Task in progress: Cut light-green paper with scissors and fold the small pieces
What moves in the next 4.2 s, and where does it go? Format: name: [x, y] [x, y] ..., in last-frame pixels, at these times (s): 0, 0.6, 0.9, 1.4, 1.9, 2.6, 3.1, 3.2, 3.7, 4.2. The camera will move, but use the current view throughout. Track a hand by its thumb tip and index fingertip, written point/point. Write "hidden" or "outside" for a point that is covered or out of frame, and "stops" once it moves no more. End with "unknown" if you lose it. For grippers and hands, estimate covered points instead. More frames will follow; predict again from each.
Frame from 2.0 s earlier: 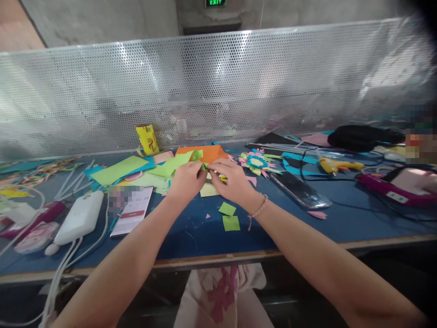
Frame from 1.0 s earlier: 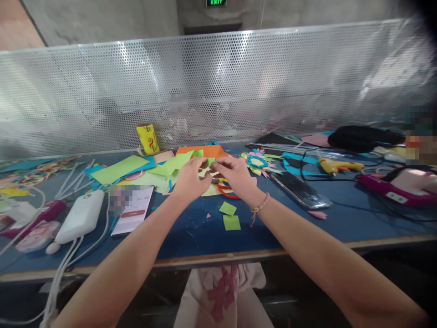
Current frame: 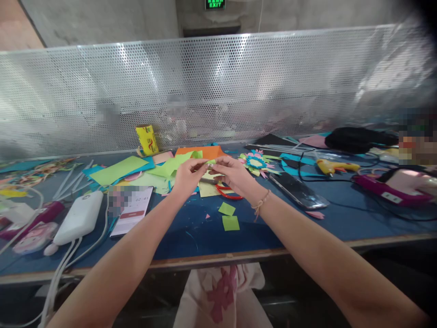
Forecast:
left hand: [209, 165]/[209, 161] [207, 166]/[211, 162] [209, 167]/[213, 166] [208, 164]/[208, 165] [212, 167]/[211, 162] [212, 169]/[212, 162] [211, 169]/[211, 164] [211, 169]/[212, 165] [211, 171]/[211, 173] [211, 170]/[209, 171]

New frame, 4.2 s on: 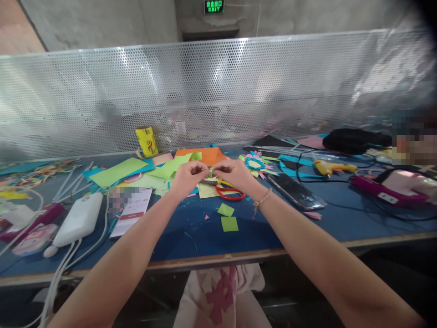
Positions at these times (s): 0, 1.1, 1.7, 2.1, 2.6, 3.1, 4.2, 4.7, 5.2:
small folded light-green paper piece: [211, 170] [209, 167] [211, 167] [212, 166] [212, 165] [209, 166] [208, 165] [207, 162] [210, 162]
left hand: [210, 171]/[208, 172] [208, 168]/[206, 168] [210, 168]/[208, 169] [212, 169]/[209, 168] [207, 169]/[205, 160] [208, 167]/[205, 164] [206, 168]/[201, 162] [205, 167]/[203, 160] [206, 172]/[208, 162]
right hand: [213, 173]/[210, 172] [212, 169]/[210, 167] [212, 167]/[211, 166] [212, 164]/[212, 165] [214, 164]/[215, 160] [214, 165]/[215, 161] [214, 167]/[212, 161] [212, 168]/[214, 156] [215, 164]/[215, 153]

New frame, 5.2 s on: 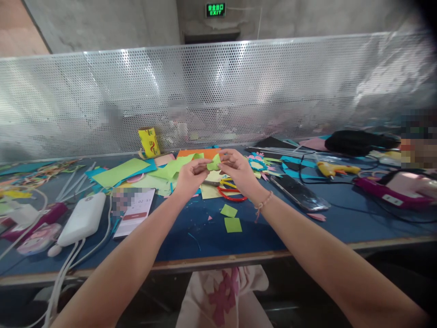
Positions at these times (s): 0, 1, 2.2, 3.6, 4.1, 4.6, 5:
left hand: [209, 173]/[212, 163] [208, 165]/[201, 164] [209, 163]/[207, 167] [210, 165]/[206, 160] [211, 166]/[211, 163] stops
right hand: [218, 165]/[219, 154] [214, 169]/[218, 159] [216, 166]/[216, 162] [217, 164]/[216, 161] [217, 165]/[216, 163] stops

